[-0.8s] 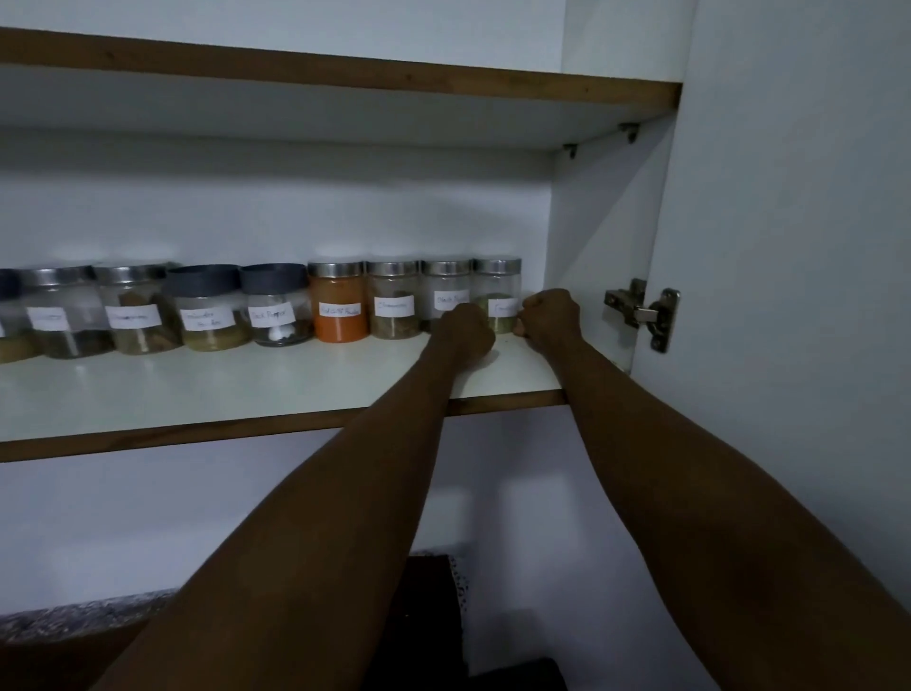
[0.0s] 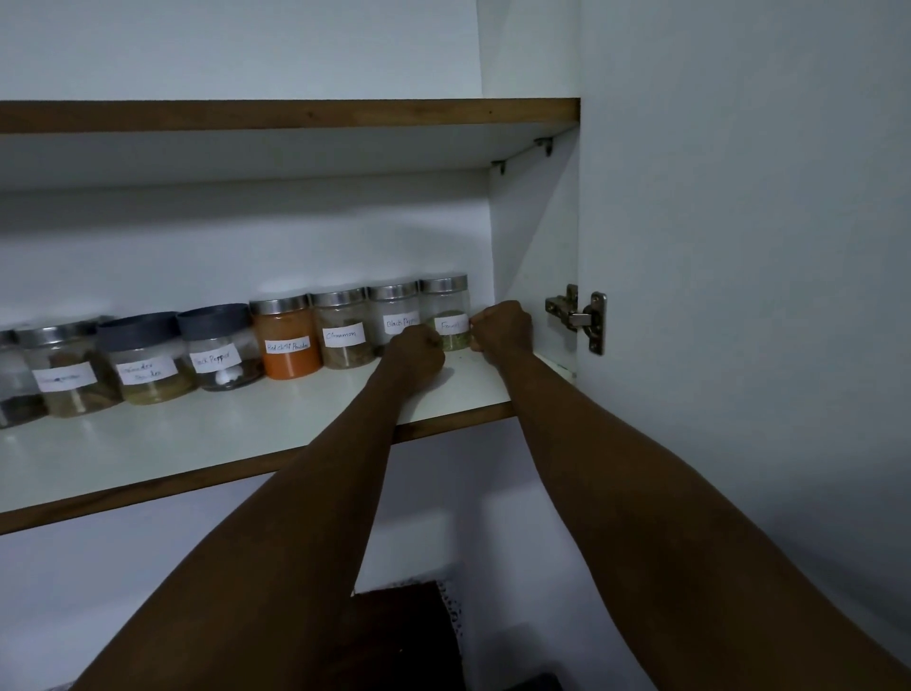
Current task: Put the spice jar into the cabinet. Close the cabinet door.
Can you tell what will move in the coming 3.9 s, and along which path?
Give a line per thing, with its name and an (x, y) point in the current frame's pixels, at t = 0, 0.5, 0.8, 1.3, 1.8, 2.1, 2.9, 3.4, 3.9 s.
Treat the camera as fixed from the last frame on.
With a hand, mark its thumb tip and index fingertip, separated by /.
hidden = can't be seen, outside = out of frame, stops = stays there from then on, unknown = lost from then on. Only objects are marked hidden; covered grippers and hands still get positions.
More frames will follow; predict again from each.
left hand: (429, 350)/(436, 345) (426, 347)/(435, 349) (444, 364)/(434, 364) (345, 462)/(346, 434) unknown
right hand: (485, 322)/(482, 331) (486, 322)/(485, 333) (476, 329)/(487, 334) (459, 433)/(451, 448) unknown

